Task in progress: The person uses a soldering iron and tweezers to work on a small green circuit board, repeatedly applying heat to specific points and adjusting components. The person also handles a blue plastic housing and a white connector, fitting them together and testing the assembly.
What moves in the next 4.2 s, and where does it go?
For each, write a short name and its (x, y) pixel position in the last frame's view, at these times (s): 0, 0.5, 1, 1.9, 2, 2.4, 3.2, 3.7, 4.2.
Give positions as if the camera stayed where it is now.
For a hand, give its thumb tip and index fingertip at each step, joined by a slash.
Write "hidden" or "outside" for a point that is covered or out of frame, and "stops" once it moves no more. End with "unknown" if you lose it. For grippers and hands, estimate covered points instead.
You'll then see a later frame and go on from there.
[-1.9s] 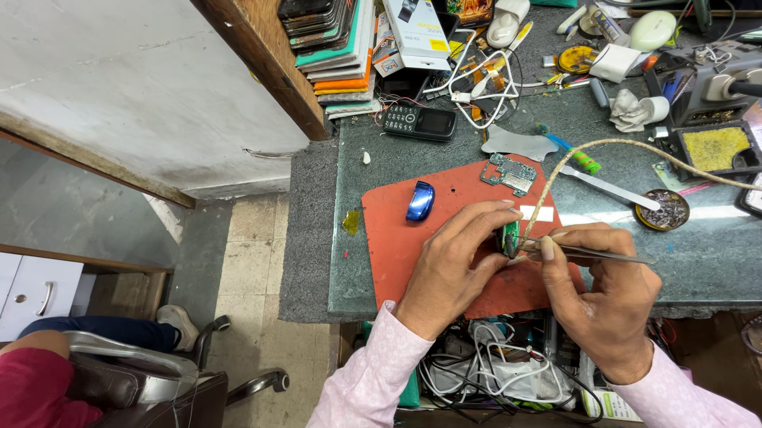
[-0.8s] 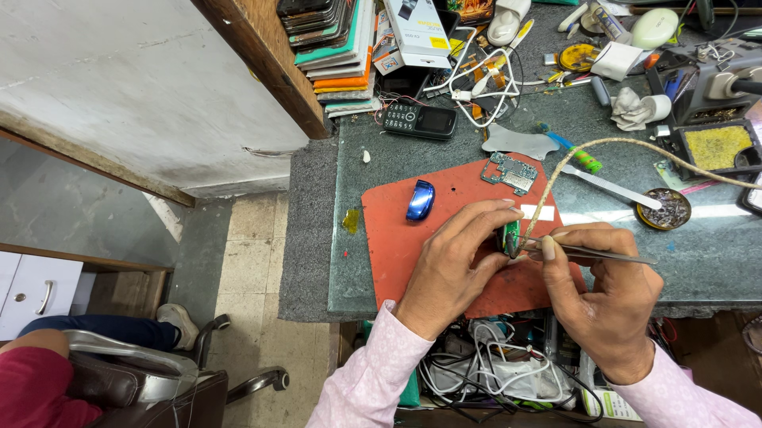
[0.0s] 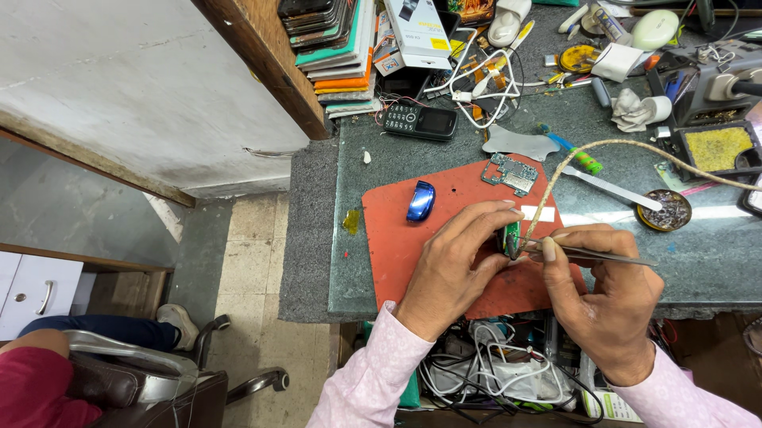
green circuit board in blue earbud case housing: (510, 240) (509, 241) (508, 240) (509, 241) (509, 240) (509, 241) (508, 245) (526, 238) (514, 234)
beige braided charging cable: (613, 141) (612, 142) (613, 142) (614, 142) (614, 142) (613, 143) (613, 149) (654, 138) (643, 137)
left hand: (504, 261)/(513, 213) (504, 262)/(514, 214) (504, 261)/(513, 214) (504, 261)/(514, 214) (504, 262)/(514, 214) (504, 262)/(513, 215) (505, 264)/(514, 217) (519, 258)/(532, 213) (518, 256)/(524, 210)

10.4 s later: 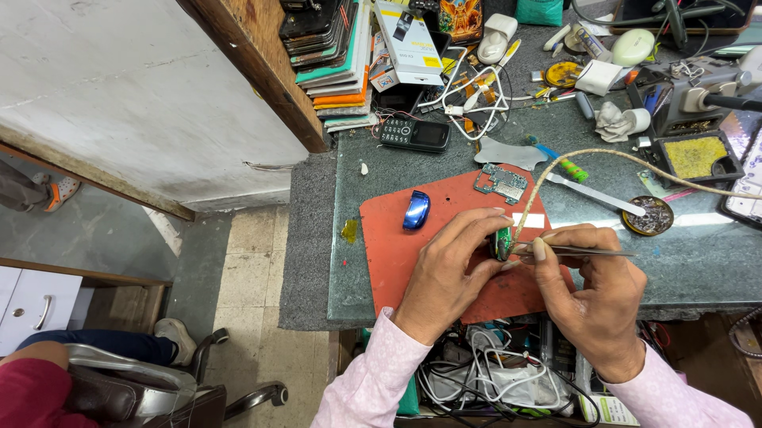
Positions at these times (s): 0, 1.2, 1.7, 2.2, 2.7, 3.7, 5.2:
beige braided charging cable: (598, 150) (597, 151) (598, 151) (600, 147) (613, 145) (619, 148) (605, 151)

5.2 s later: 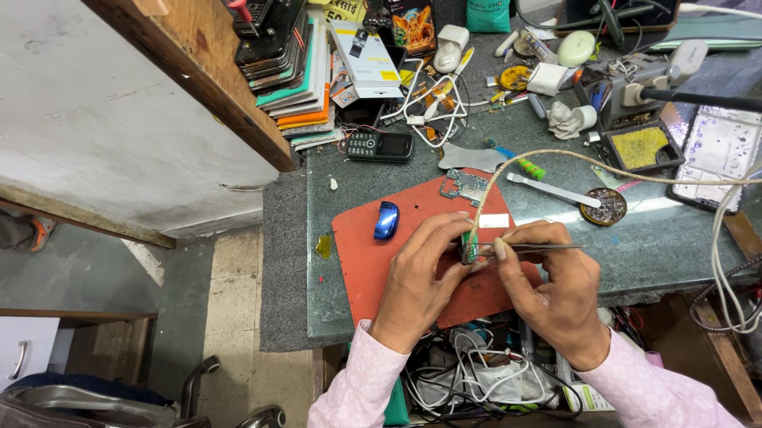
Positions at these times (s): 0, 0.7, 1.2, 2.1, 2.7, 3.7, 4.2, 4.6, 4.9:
green circuit board in blue earbud case housing: (469, 247) (471, 248) (471, 247) (472, 246) (470, 247) (469, 250) (431, 231) (452, 250) (458, 255)
metal tweezers: (529, 247) (530, 251) (530, 254) (530, 255) (529, 255) (526, 255) (523, 230) (494, 264) (496, 272)
beige braided charging cable: (552, 151) (568, 155) (564, 154) (565, 153) (563, 154) (556, 156) (505, 100) (496, 134) (497, 128)
left hand: (473, 265)/(471, 224) (474, 265)/(474, 224) (476, 264)/(474, 224) (476, 264)/(475, 224) (476, 265)/(474, 223) (468, 267)/(470, 227) (414, 241)/(439, 213) (439, 273)/(437, 243) (448, 281)/(456, 230)
right hand: (499, 247)/(513, 238) (498, 253)/(515, 241) (496, 255)/(513, 243) (496, 254)/(512, 243) (495, 253)/(511, 241) (495, 254)/(510, 243) (506, 233)/(530, 247) (483, 255)/(501, 227) (482, 270)/(492, 245)

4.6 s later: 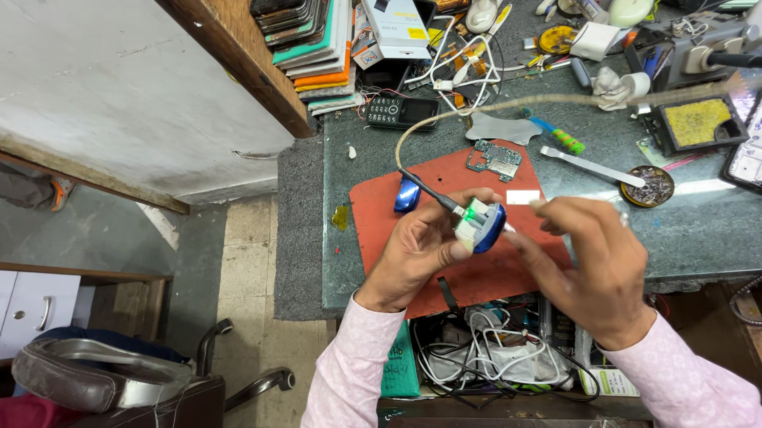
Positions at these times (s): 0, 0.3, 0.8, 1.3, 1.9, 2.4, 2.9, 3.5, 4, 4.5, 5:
green circuit board in blue earbud case housing: (481, 226) (487, 232) (497, 229) (502, 218) (503, 222) (500, 228) (501, 230) (499, 230) (499, 223) (469, 214) (466, 232)
metal tweezers: (526, 244) (528, 252) (525, 251) (527, 257) (530, 263) (531, 265) (532, 263) (533, 269) (523, 252) (512, 236) (551, 193)
beige braided charging cable: (542, 97) (543, 91) (555, 95) (558, 87) (578, 109) (575, 110) (559, 94) (557, 91) (549, 67) (546, 82) (551, 89)
left hand: (466, 251)/(464, 218) (475, 259)/(485, 205) (487, 256)/(494, 204) (493, 239)/(499, 215) (474, 224)/(486, 215) (470, 227)/(483, 216) (475, 236)/(479, 218) (475, 235)/(480, 217) (492, 241)/(492, 215) (469, 222)/(459, 208) (476, 239)/(470, 197)
right hand: (514, 233)/(539, 203) (512, 249)/(527, 223) (532, 230)/(539, 211) (517, 239)/(526, 202) (523, 242)/(522, 206) (522, 246)/(519, 209) (524, 247)/(518, 213) (521, 250)/(518, 214) (512, 242)/(515, 204) (503, 241)/(503, 216) (581, 218)/(568, 195)

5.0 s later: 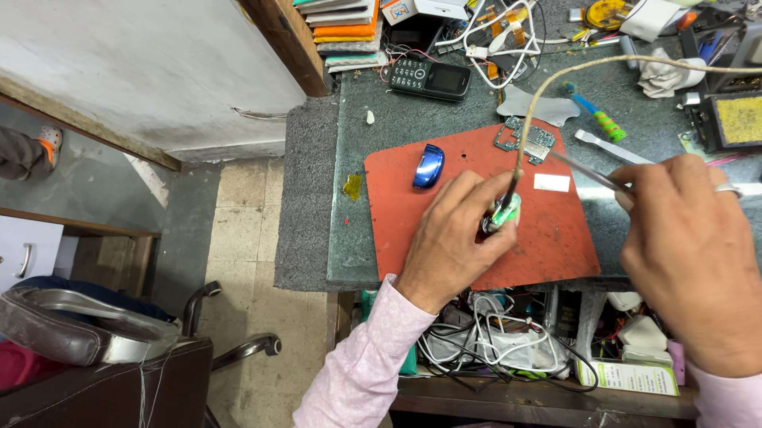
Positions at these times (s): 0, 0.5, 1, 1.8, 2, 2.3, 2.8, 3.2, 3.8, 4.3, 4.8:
green circuit board in blue earbud case housing: (501, 214) (506, 219) (509, 225) (514, 222) (516, 215) (520, 208) (521, 210) (520, 215) (522, 220) stops
metal tweezers: (601, 178) (611, 197) (622, 214) (627, 216) (628, 216) (636, 215) (644, 217) (642, 220) (637, 226) (630, 231) (617, 243)
beige braided charging cable: (627, 57) (631, 70) (641, 77) (650, 74) (646, 74) (620, 71) (620, 76) (622, 84) (635, 90) stops
left hand: (511, 222)/(510, 175) (523, 243)/(522, 198) (520, 257)/(524, 207) (526, 253)/(528, 201) (527, 248)/(529, 196) (529, 237)/(528, 184) (528, 239)/(528, 187) (527, 241)/(525, 192) (529, 244)/(533, 198) (518, 243)/(540, 196) (526, 243)/(544, 193)
right hand: (632, 209)/(622, 183) (593, 210)/(608, 193) (582, 222)/(606, 213) (586, 224)/(605, 211) (591, 222)/(608, 209) (608, 218)/(616, 208) (618, 217)/(621, 214) (614, 218)/(617, 217) (604, 225)/(612, 222) (589, 228)/(603, 223) (574, 235)/(595, 220)

